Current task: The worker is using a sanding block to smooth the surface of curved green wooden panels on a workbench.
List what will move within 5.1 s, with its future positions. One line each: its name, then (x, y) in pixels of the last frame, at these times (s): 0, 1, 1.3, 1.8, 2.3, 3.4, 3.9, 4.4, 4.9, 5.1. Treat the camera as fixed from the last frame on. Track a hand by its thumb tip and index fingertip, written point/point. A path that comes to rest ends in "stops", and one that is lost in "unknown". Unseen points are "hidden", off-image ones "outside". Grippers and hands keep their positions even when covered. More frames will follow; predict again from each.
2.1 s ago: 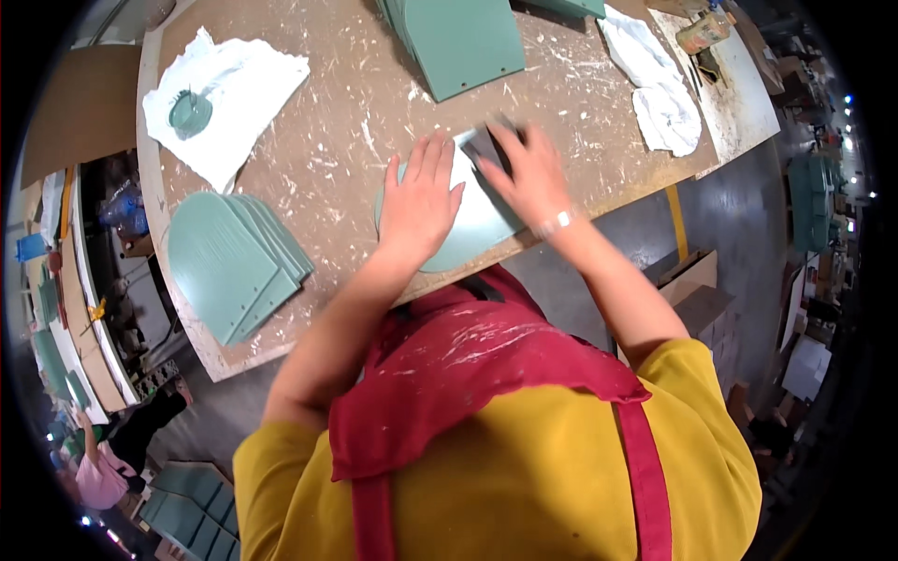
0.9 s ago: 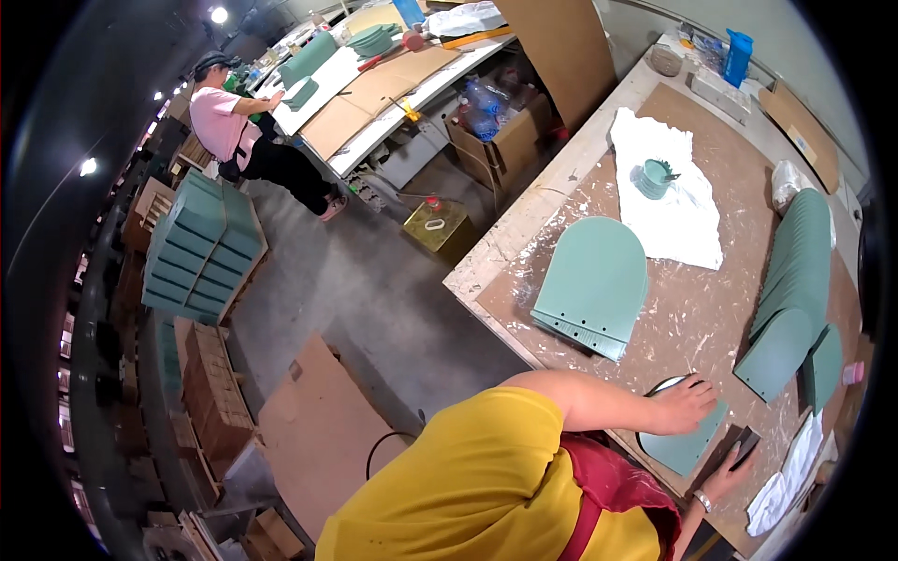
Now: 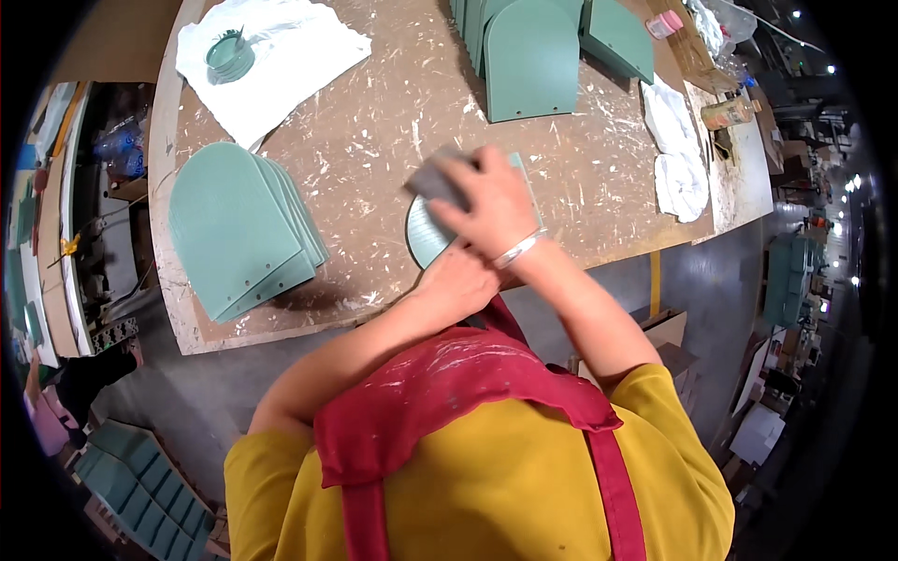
dark gray sanding block: (439, 178) (544, 150) (501, 145) (568, 150) (396, 175) (425, 174) (401, 198) (398, 222) (404, 177) (438, 248)
green arched wooden panel: (466, 217) (514, 211) (464, 215) (476, 219) (459, 229) (451, 226) (456, 226) (456, 211) (465, 184) (461, 176)
left hand: (503, 275)/(522, 241) (547, 268)/(557, 242) (502, 275)/(522, 243) (506, 273)/(529, 241) (544, 227)/(527, 189) (531, 231)/(523, 194) (538, 230)/(529, 188) (534, 229)/(544, 192) (554, 234)/(534, 191) (553, 237)/(531, 196)
right hand: (455, 194)/(458, 157) (526, 164)/(533, 133) (487, 163)/(498, 129) (565, 163)/(571, 129) (432, 192)/(401, 157) (439, 188)/(412, 153) (425, 214)/(395, 182) (424, 230)/(387, 209) (436, 200)/(402, 187) (454, 230)/(417, 226)

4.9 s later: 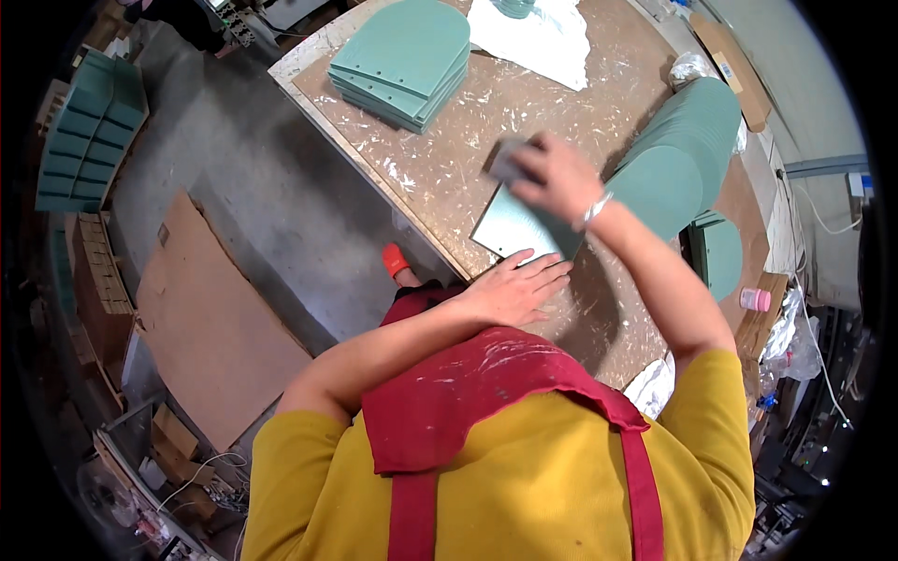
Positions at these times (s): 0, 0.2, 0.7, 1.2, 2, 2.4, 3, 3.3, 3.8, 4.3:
dark gray sanding block: (512, 163) (475, 223) (554, 191) (478, 221) (568, 135) (587, 257) (566, 237) (608, 166) (640, 195) (585, 249)
green arched wooden panel: (530, 222) (534, 215) (525, 217) (542, 215) (536, 213) (536, 216) (513, 203) (519, 204) (532, 191) (521, 195)
left hand: (541, 319)/(563, 277) (538, 321)/(557, 278) (557, 316)/(576, 281) (566, 302)/(582, 258) (565, 295)/(581, 258) (502, 204)/(492, 158) (509, 175)/(515, 167) (505, 190)/(521, 171) (510, 181)/(523, 160) (507, 159)/(519, 153)
right hand: (510, 197)/(503, 166) (496, 227)/(483, 195) (548, 218)/(551, 173) (491, 253)/(467, 225) (561, 161)/(567, 127) (597, 249)/(597, 233) (563, 231)/(578, 216) (573, 175)/(606, 149) (611, 194)/(653, 180) (611, 251)/(597, 235)

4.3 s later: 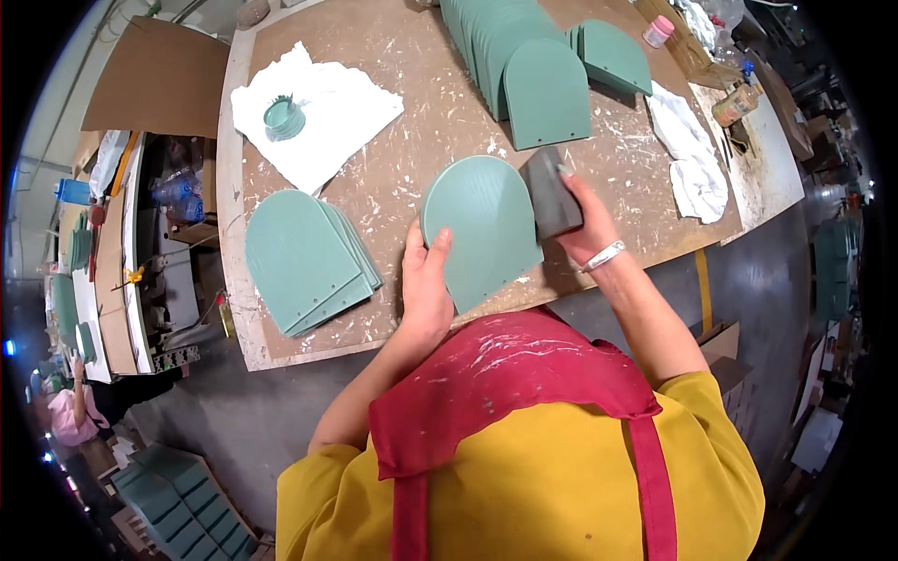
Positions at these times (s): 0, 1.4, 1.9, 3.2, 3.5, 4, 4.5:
dark gray sanding block: (551, 192) (579, 231) (574, 223) (531, 261) (560, 309) (492, 325) (504, 332)
green arched wooden panel: (481, 231) (491, 263) (491, 252) stops
left hand: (445, 229)/(440, 208) (457, 318)/(470, 281) (472, 252)/(462, 214) (478, 222)/(474, 190) (472, 218)/(467, 186) (487, 209)/(492, 179) (490, 206)/(494, 179)
right hand: (566, 172)/(544, 171) (594, 228)/(564, 227) (573, 251)/(576, 221) (535, 282)/(548, 243) (563, 328)/(565, 287) (512, 340)/(479, 330) (518, 332)/(484, 323)

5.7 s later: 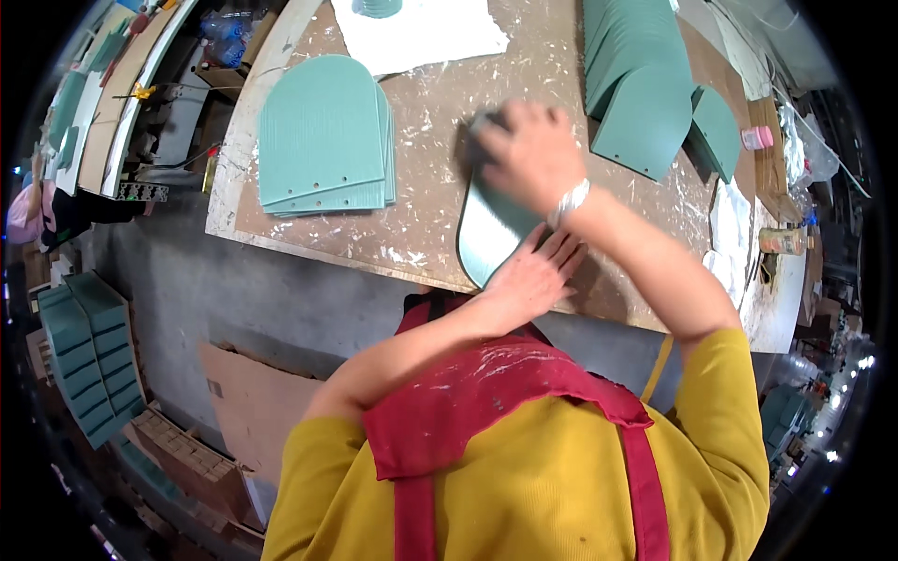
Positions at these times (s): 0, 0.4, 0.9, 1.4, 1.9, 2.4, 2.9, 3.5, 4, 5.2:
dark gray sanding block: (487, 137) (565, 143) (638, 213) (633, 219) (633, 219) (633, 219) (633, 219) (633, 219) (633, 219) (608, 210)
green arched wooden panel: (511, 224) (517, 221) (511, 222) (513, 220) (515, 239) (557, 227) (340, 117) (346, 138) (343, 141) (317, 143)
left hand: (574, 289)/(582, 243) (558, 310)/(575, 247) (489, 291)/(509, 251) (493, 286)/(509, 239) (482, 288)/(505, 260) (534, 192)/(528, 170) (230, 90)/(243, 84) (322, 122)/(293, 95) (323, 116)/(305, 100) (604, 116)/(576, 103)
right hand: (490, 178)/(480, 146) (564, 157)/(566, 114) (638, 210)/(635, 183) (560, 282)/(553, 228) (531, 281)/(523, 250) (580, 202)/(580, 176) (382, 55)/(389, 57) (386, 104)/(397, 65) (393, 95)/(399, 77) (609, 246)/(623, 190)

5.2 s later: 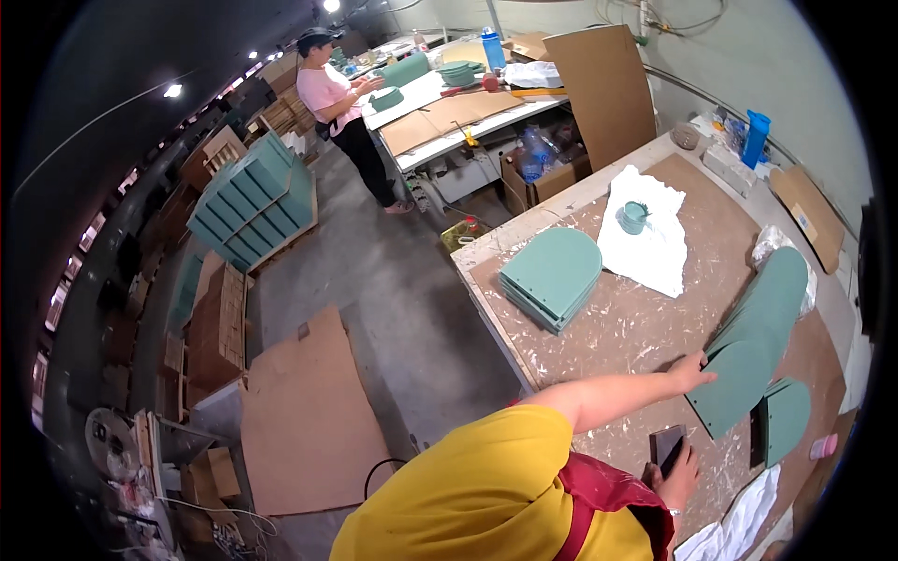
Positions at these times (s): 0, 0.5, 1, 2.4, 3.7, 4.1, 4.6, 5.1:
dark gray sanding block: (668, 449) (672, 448) (676, 445) (659, 411) (655, 432) (661, 403) (661, 378) (632, 465)
green arched wooden panel: (730, 387) (672, 308) (640, 311) (622, 411) (620, 401) (621, 408) (618, 415) (614, 416)
left hand: (712, 381)/(701, 366) (638, 311)/(641, 306) (596, 311)/(602, 292) (635, 406)/(644, 372) (629, 389)/(640, 356) (630, 385)/(640, 350) (629, 388)/(643, 355) (639, 389)/(655, 361)
right hand: (649, 476)/(688, 441) (657, 464)/(689, 441) (662, 453)/(692, 432) (655, 410)/(673, 387) (644, 439)/(667, 417) (648, 412)/(672, 398) (651, 391)/(674, 379) (620, 471)/(649, 452)

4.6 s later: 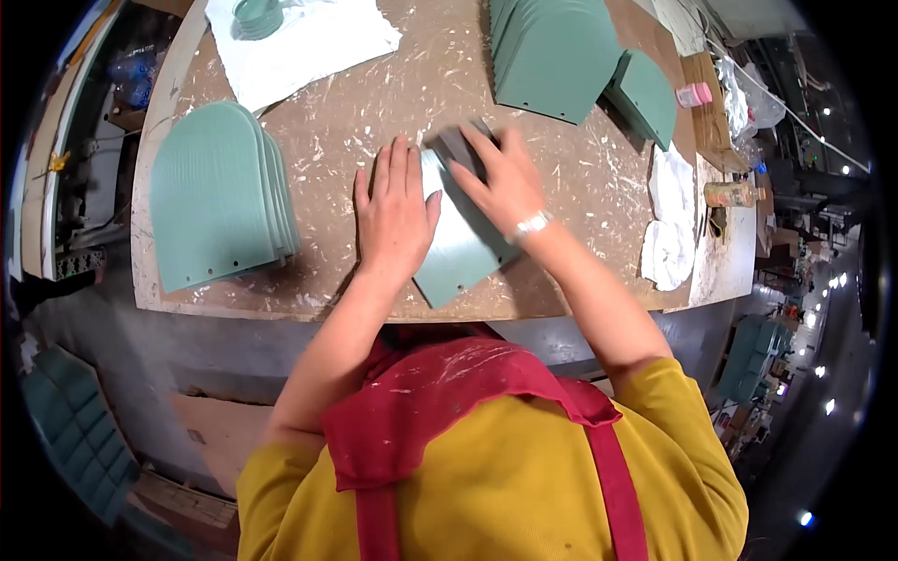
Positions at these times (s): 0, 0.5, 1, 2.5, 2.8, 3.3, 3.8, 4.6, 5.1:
dark gray sanding block: (462, 151) (529, 265) (509, 178) (574, 208) (512, 220) (490, 167) (552, 235) (421, 161) (465, 155)
left hand: (432, 194)/(410, 147) (445, 183)/(432, 137) (450, 188)/(436, 142) (509, 212)/(504, 193) (463, 181)/(458, 146) (441, 176)/(443, 145) (447, 249)/(463, 217) (467, 272)/(483, 243) (462, 271)/(480, 244)
right hand: (464, 176)/(476, 137) (523, 281)/(530, 235) (502, 206)/(518, 164) (575, 225)/(583, 193) (514, 230)/(526, 192) (489, 197)/(502, 162) (543, 245)/(555, 207) (414, 189)/(431, 151) (441, 184)/(456, 150)

